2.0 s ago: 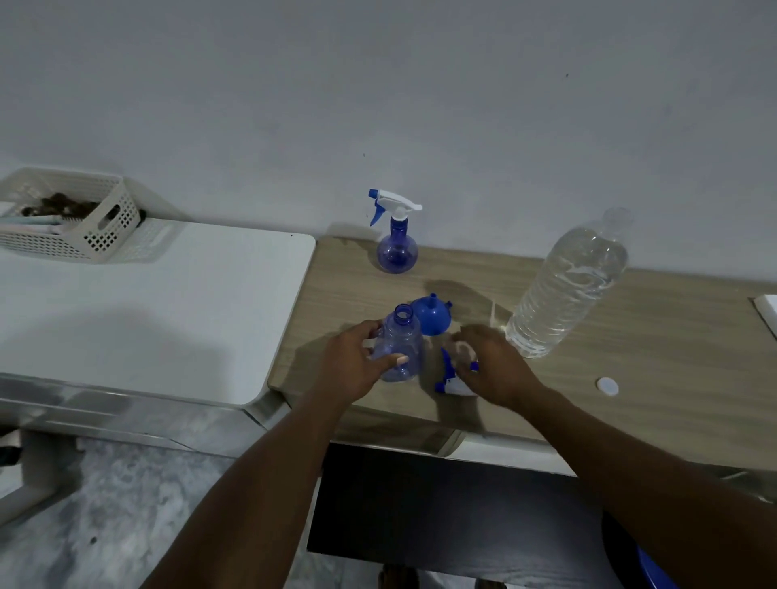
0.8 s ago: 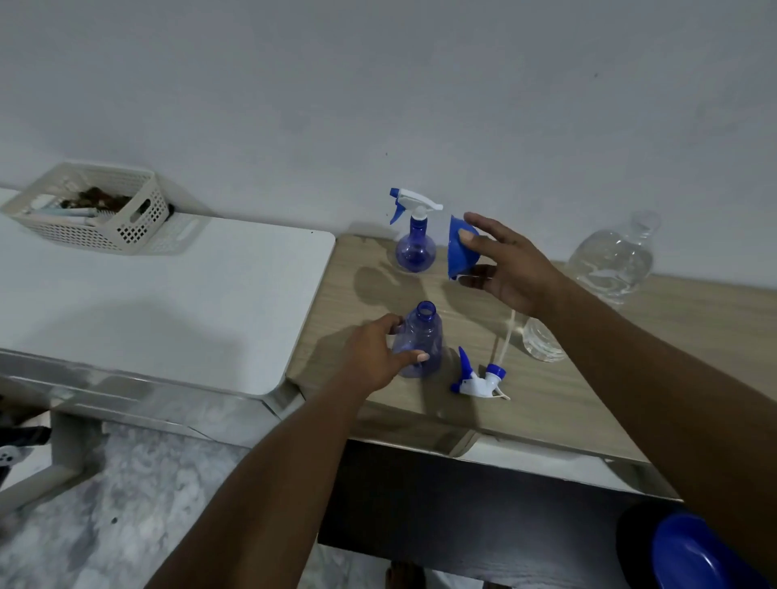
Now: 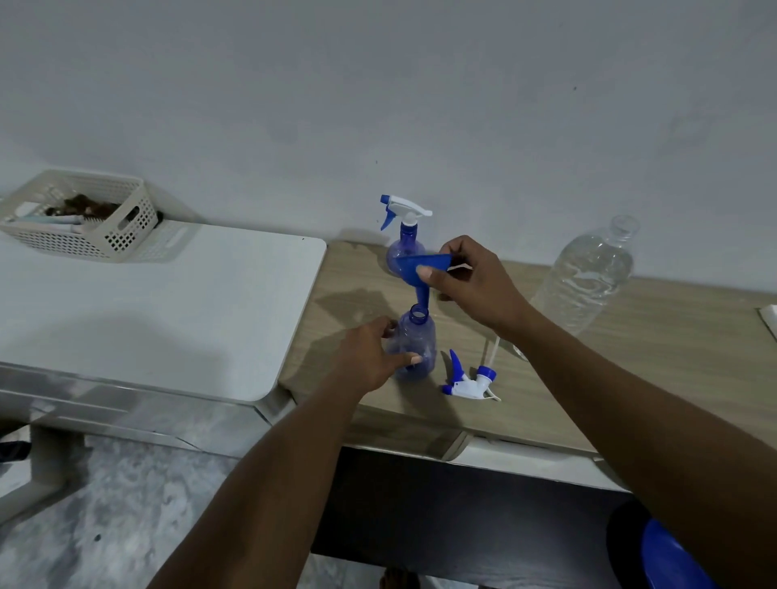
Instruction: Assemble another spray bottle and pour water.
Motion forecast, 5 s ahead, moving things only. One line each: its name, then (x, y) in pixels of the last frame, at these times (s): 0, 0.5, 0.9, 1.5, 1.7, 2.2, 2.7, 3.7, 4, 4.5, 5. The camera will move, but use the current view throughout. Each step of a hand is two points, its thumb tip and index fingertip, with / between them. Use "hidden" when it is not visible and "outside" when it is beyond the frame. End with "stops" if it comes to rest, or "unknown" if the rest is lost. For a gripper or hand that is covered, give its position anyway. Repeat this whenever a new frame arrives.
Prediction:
blue plastic funnel: (421, 271) (420, 295) (422, 296) (442, 288) stops
large clear plastic water bottle: (580, 284) (580, 284) (580, 284) (580, 284) (580, 284) (586, 290) (581, 289) (557, 327) (559, 326) (564, 325) (577, 319)
left hand: (420, 355)/(398, 325) (416, 355)/(398, 328) (420, 359)/(399, 327) (427, 353)/(405, 320) (432, 350)/(408, 319) (436, 346)/(416, 321) stops
right hand: (422, 270)/(437, 263) (421, 326)/(437, 300) (415, 323)/(431, 277) (463, 289)/(481, 270) (524, 273)/(536, 268) (549, 286)/(629, 253) (548, 283)/(594, 265) (525, 341)/(532, 277) (528, 341)/(531, 274) (531, 338)/(526, 265) (539, 333)/(532, 262)

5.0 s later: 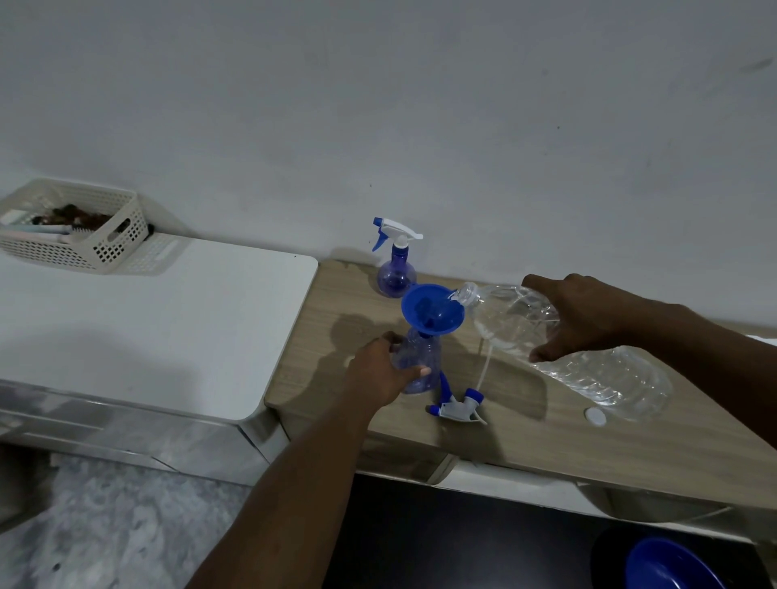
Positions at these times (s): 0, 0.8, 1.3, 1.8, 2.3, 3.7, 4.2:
large clear plastic water bottle: (561, 345) (584, 329) (544, 343) (542, 312) (546, 318) (553, 325) (553, 325)
right hand: (524, 357)/(518, 288) (550, 342)/(538, 278) (519, 355)/(529, 294) (517, 315)/(566, 284) (514, 327)/(573, 295) (467, 375)/(503, 342) (416, 326)/(406, 278)

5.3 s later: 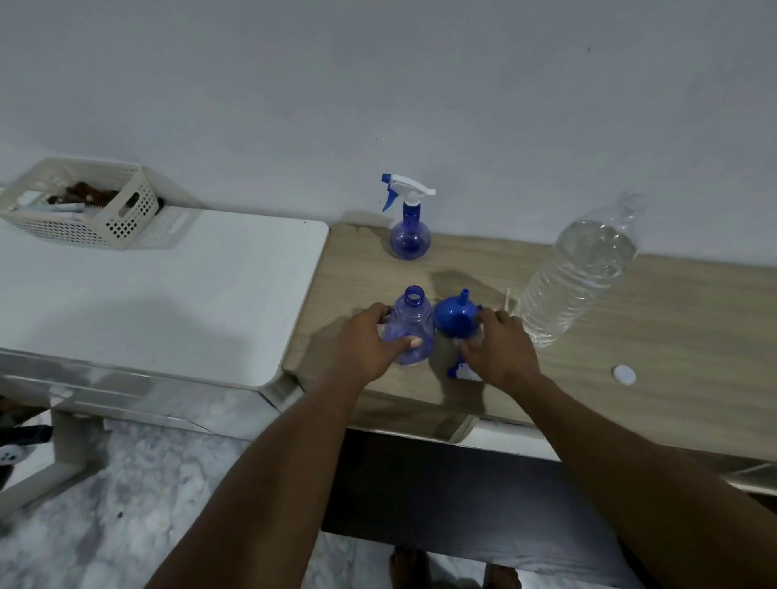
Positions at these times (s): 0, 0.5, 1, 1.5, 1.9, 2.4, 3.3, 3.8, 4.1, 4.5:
translucent blue cone-shaped spray bottle: (410, 329) (411, 329) (413, 329) (416, 329) (420, 328) (418, 332) (422, 336) stops
white and blue spray trigger head with tube: (464, 372) (467, 384) (496, 202) (435, 160) (410, 234) (406, 269) (413, 274) (420, 273) stops
left hand: (417, 340)/(395, 315) (416, 342)/(395, 318) (419, 341)/(399, 319) (424, 340)/(402, 315) (429, 339)/(406, 311) (427, 340)/(404, 315) (431, 342)/(412, 317) stops
right hand: (460, 345)/(478, 323) (467, 395)/(467, 378) (513, 192)/(502, 188) (454, 148)/(444, 149) (421, 226)/(414, 227) (415, 275)/(410, 268) (413, 302)/(424, 268) (420, 303)/(429, 268) (424, 300)/(434, 273) (422, 300)/(433, 276)

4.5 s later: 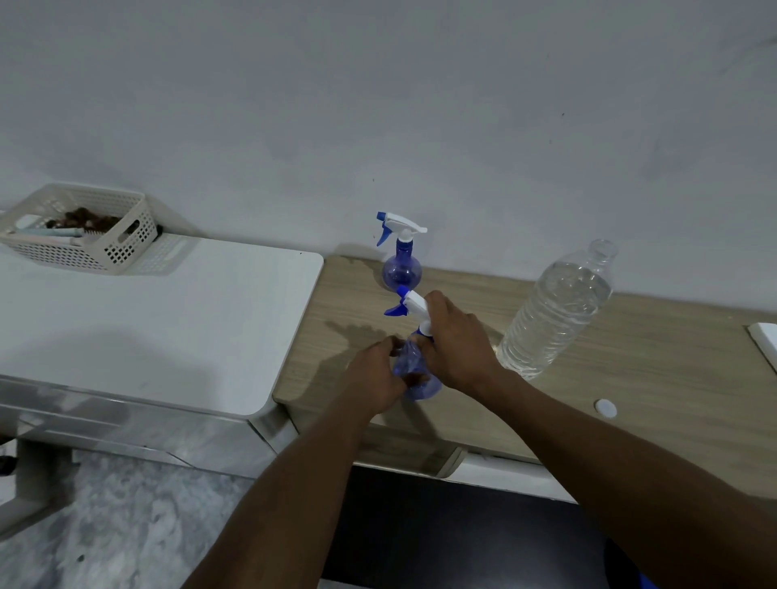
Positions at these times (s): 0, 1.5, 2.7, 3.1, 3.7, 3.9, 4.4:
translucent blue cone-shaped spray bottle: (416, 369) (523, 462) (444, 266) (462, 267) (451, 268) stops
white and blue spray trigger head with tube: (415, 305) (466, 367) (464, 188) (462, 207) (454, 211) stops
left hand: (428, 373)/(407, 346) (360, 359)/(347, 339) (370, 297)/(366, 272) (393, 277)/(395, 265) (404, 288)/(402, 268) (407, 288)/(404, 268) (438, 309)/(433, 283)
right hand: (414, 332)/(425, 309) (442, 376)/(454, 396) (465, 209)/(476, 204) (473, 224)/(468, 208) (466, 230)/(462, 213) (467, 230)/(464, 202) (463, 228)/(460, 214)

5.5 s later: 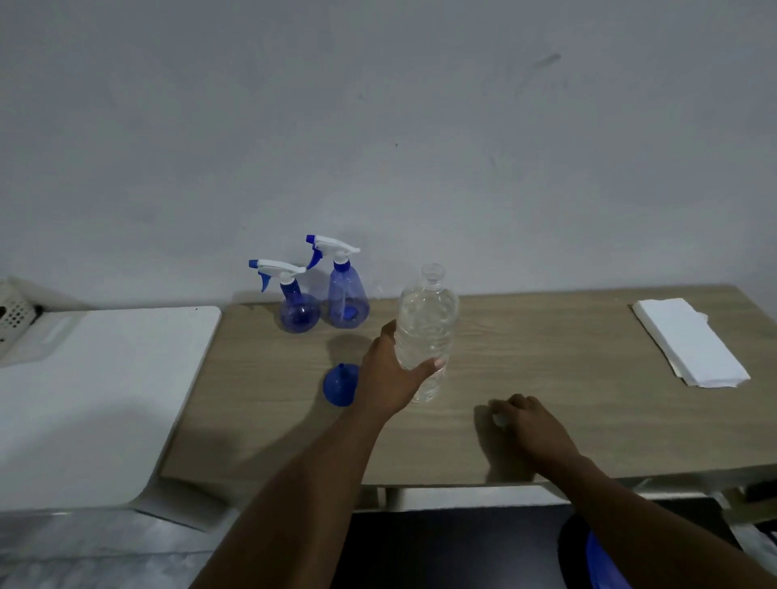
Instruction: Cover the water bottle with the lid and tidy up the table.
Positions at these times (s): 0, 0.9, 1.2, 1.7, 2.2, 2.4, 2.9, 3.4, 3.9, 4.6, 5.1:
blue plastic funnel: (342, 384) (342, 384) (342, 384) (342, 384) (342, 384) (354, 384) (377, 337) (404, 307) (407, 311) (399, 310) (399, 310)
large clear plastic water bottle: (426, 333) (459, 338) (460, 337) (461, 333) (466, 337) (462, 336) (464, 302) (457, 251) (454, 257) (457, 266) (457, 266)
small white bottle cap: (499, 419) (473, 272) (472, 273) (472, 275) (471, 276) (473, 273) (477, 226) (465, 189) (457, 197) (470, 202) (470, 202)
left hand: (443, 361)/(409, 324) (484, 363)/(432, 330) (482, 362)/(434, 327) (480, 361)/(435, 328) (442, 376)/(411, 337) (341, 370)/(343, 346) (365, 325)/(363, 320) (387, 290)/(391, 283) (396, 296)/(395, 285) (427, 277)/(422, 253) (555, 321)/(553, 305)
right hand: (501, 418)/(492, 398) (468, 276)/(457, 265) (449, 277)/(485, 264) (441, 269)/(496, 267) (438, 282)/(479, 270) (439, 279)/(473, 267) (453, 232)/(474, 231) (444, 196)/(462, 195) (438, 200)/(451, 196) (463, 224)/(481, 180) (632, 342)/(645, 335)

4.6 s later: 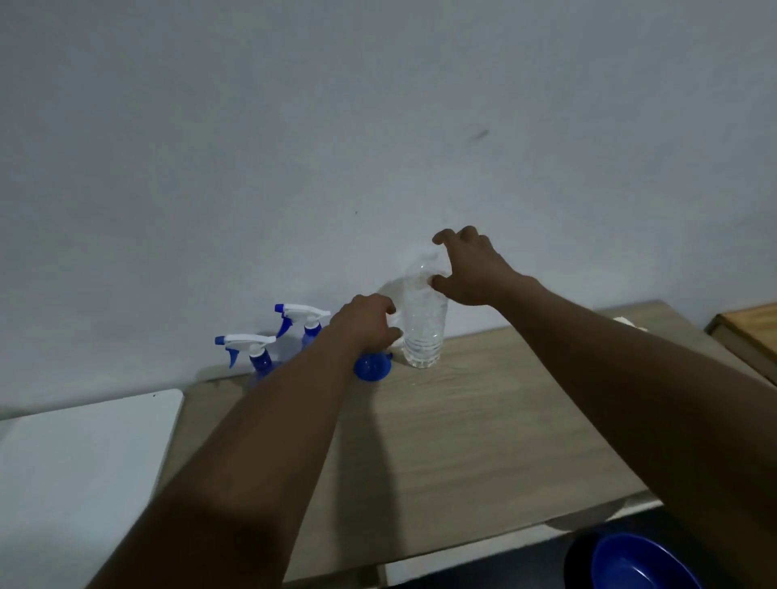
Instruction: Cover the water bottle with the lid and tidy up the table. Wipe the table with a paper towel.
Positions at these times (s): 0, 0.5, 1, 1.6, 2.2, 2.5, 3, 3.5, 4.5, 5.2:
white paper towel sheet: (634, 343) (634, 343) (634, 343) (634, 343) (644, 342) (641, 341) (655, 348) (636, 340) (634, 336) (571, 351)
left hand: (401, 333)/(392, 309) (525, 360)/(520, 343) (661, 386)/(647, 366) (679, 384)/(666, 375) (699, 378)/(667, 367) (690, 369)/(675, 368) (671, 353)/(670, 357) (621, 347)/(629, 342) (607, 314)/(611, 314) (551, 323)/(564, 311)
right hand: (429, 281)/(438, 239) (594, 370)/(602, 360) (736, 371)/(726, 376) (724, 357)/(706, 374) (711, 351)/(694, 370) (720, 348)/(698, 371) (721, 336)/(700, 352) (693, 325)/(661, 346) (685, 322)/(653, 341) (618, 318)/(613, 329)

